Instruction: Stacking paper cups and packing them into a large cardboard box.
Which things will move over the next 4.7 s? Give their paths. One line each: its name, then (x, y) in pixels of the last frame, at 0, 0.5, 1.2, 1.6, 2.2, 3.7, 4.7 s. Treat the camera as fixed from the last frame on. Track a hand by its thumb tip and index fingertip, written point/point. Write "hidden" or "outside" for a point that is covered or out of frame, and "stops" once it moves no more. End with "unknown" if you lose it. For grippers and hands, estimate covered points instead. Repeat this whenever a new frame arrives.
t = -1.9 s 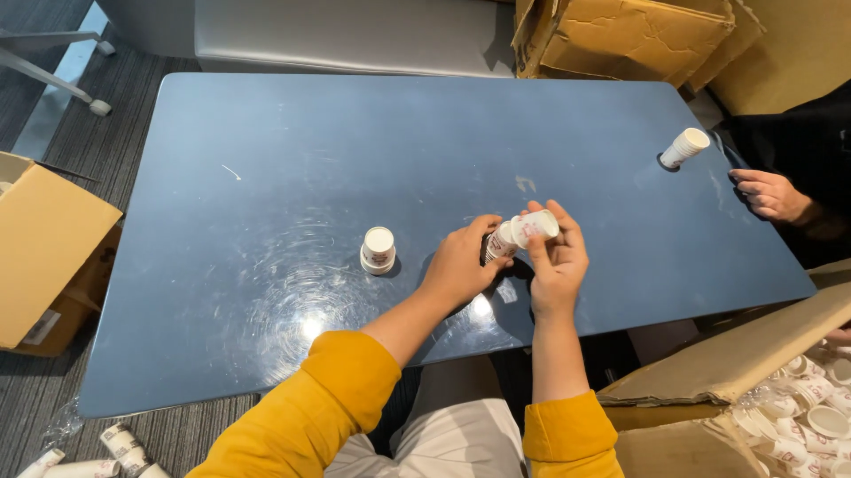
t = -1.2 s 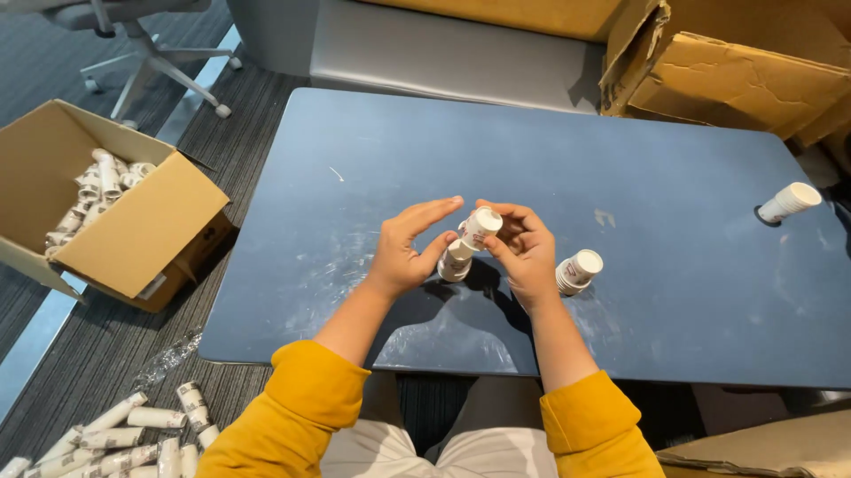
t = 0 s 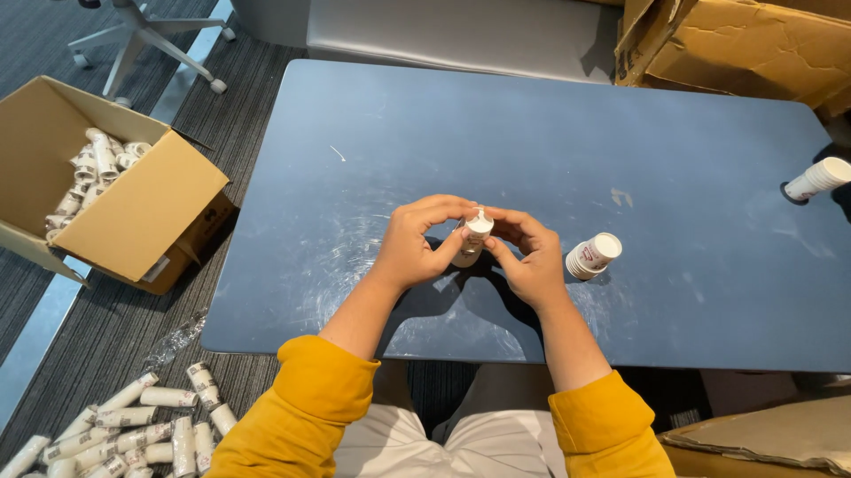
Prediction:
white printed paper cup: (477, 228) (470, 248) (467, 241) (467, 241) hidden hidden hidden
white printed paper cup: (601, 250) (601, 250) (592, 252) (600, 249) (490, 215) (476, 230) (476, 230)
white printed paper cup: hidden hidden hidden hidden (585, 255) (585, 255) (627, 253)
left hand: (463, 229)/(475, 213) (465, 237)/(471, 229) (585, 286)/(582, 228) (583, 280)/(574, 229) (473, 219)/(488, 197) (491, 249)/(492, 240) (576, 278)/(582, 233)
right hand: (486, 239)/(487, 212) (478, 254)/(477, 232) (578, 258)/(600, 232) (595, 253)/(615, 226) (489, 232)/(506, 198) (597, 246)/(611, 238) (619, 260)/(650, 236)

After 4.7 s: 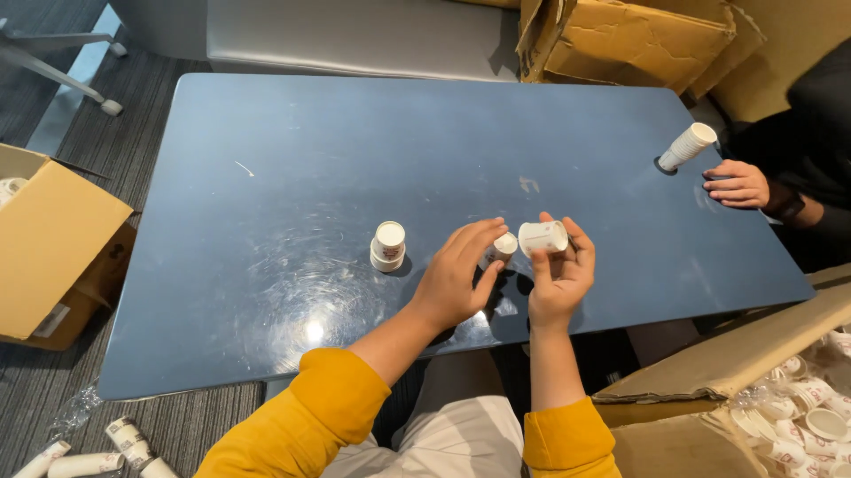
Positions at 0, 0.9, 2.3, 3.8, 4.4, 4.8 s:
white printed paper cup: (543, 238) (393, 222) (385, 237) stops
white printed paper cup: (503, 247) (503, 247) (503, 247) (537, 240) (520, 256) (497, 222)
left hand: (498, 268)/(496, 224) (368, 224)/(387, 196) (412, 253)/(407, 240) (509, 277)/(495, 230) (509, 277)/(505, 249) (485, 259)/(476, 223)
right hand: (536, 246)/(561, 220) (406, 231)/(409, 214) (523, 237)/(535, 218) (535, 246)/(551, 218) (521, 268)/(532, 236) (494, 234)/(512, 194)

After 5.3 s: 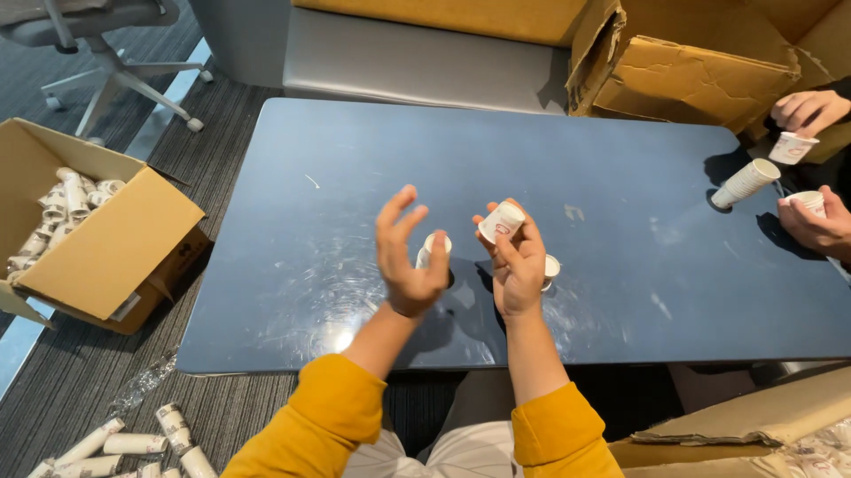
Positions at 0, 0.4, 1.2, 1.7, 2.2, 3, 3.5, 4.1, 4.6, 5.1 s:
white printed paper cup: (501, 223) (488, 227) (458, 228) (452, 232) (442, 244) (448, 247) stops
white printed paper cup: (548, 270) (548, 270) (548, 270) (548, 270) (548, 270) (548, 270) (549, 271) (590, 272) (525, 236) (466, 235)
left hand: (439, 232)/(423, 209) (428, 236)/(422, 208) (439, 248)/(446, 220) (435, 243)/(441, 224) (433, 242)/(429, 243) (534, 300)/(533, 255) (544, 292)/(535, 253) (559, 301)/(554, 247) (470, 245)/(473, 229) (455, 263)/(446, 222)
right hand: (506, 232)/(510, 202) (484, 241)/(503, 208) (469, 242)/(477, 207) (460, 248)/(463, 216) (449, 258)/(444, 232) (564, 269)/(586, 244) (538, 278)/(552, 252) (602, 277)/(605, 260) (522, 252)/(543, 227) (463, 247)/(493, 227)

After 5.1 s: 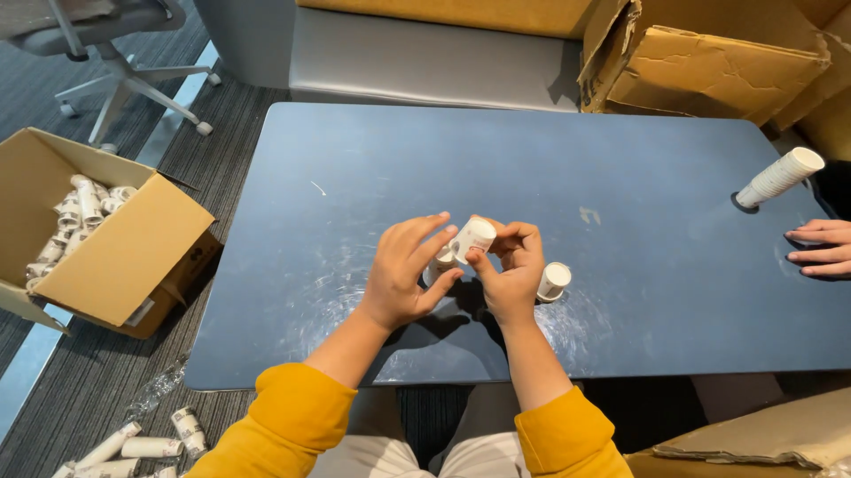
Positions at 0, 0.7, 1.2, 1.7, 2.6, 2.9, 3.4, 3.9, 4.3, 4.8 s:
white printed paper cup: (473, 239) (458, 234) (458, 239) (457, 245) (456, 252) (456, 252) (451, 262) stops
left hand: (461, 270)/(451, 227) (443, 246)/(451, 224) (443, 245)/(449, 228) (438, 253)/(448, 231) (443, 257)/(444, 242) (444, 254)/(444, 243) (445, 256)/(438, 255) (440, 254)/(432, 249) (512, 322)/(512, 301) (551, 296)/(548, 253)
right hand: (471, 251)/(503, 231) (474, 247)/(479, 222) (471, 250)/(475, 223) (471, 254)/(473, 226) (466, 263)/(471, 240) (465, 263)/(469, 239) (462, 267)/(461, 248) (481, 269)/(479, 250) (596, 290)/(614, 279) (543, 286)/(564, 260)

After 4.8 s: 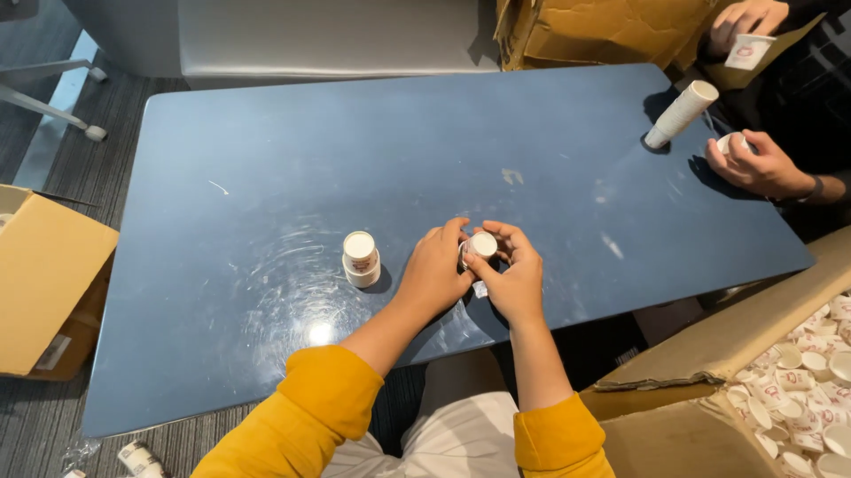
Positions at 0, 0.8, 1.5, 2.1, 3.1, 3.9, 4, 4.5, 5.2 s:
white printed paper cup: (480, 248) (514, 238) (386, 218) (362, 235) (361, 256) (361, 253) (361, 253) (361, 253) hidden
white printed paper cup: hidden (471, 254) (471, 254) (471, 254) (471, 254) (473, 251) (472, 256) (506, 245) (366, 233)
left hand: (475, 266)/(465, 223) (484, 270)/(470, 218) (307, 226)/(296, 211) (344, 241)/(343, 222) (347, 253)/(335, 254) (474, 279)/(454, 224) (469, 274)/(457, 227) (480, 287)/(460, 230) (353, 260)/(344, 232)
right hand: (467, 257)/(483, 228) (521, 242)/(531, 218) (399, 225)/(403, 208) (369, 249)/(367, 224) (370, 267)/(367, 254) (467, 260)/(481, 230) (466, 261)/(478, 232) (502, 249)/(521, 230) (387, 238)/(382, 206)

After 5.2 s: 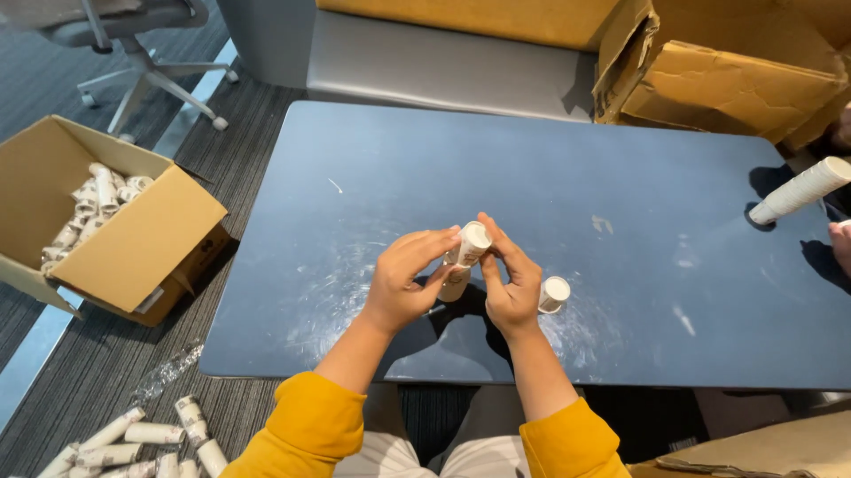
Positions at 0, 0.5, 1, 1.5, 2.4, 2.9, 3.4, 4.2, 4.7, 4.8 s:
white printed paper cup: (469, 243) (468, 245) (465, 249) (463, 256) (462, 262) (459, 266) (460, 263) hidden hidden hidden
white printed paper cup: (552, 295) (552, 295) (552, 295) (552, 295) (552, 295) (552, 295) (551, 288) (462, 243) (462, 250) (461, 252)
left hand: (454, 265)/(455, 238) (456, 268)/(457, 236) (446, 265)/(459, 241) (445, 268)/(457, 248) (445, 272)/(453, 254) (446, 274)/(450, 258) (535, 315)/(550, 284) (440, 261)/(447, 232) stops
right hand: (482, 253)/(485, 222) (476, 261)/(488, 227) (471, 266)/(478, 231) (470, 270)/(474, 236) (467, 277)/(470, 250) (467, 282)/(471, 255) (536, 296)/(552, 265) (476, 253)/(490, 227) (468, 263)/(482, 243) (465, 265)/(480, 245)

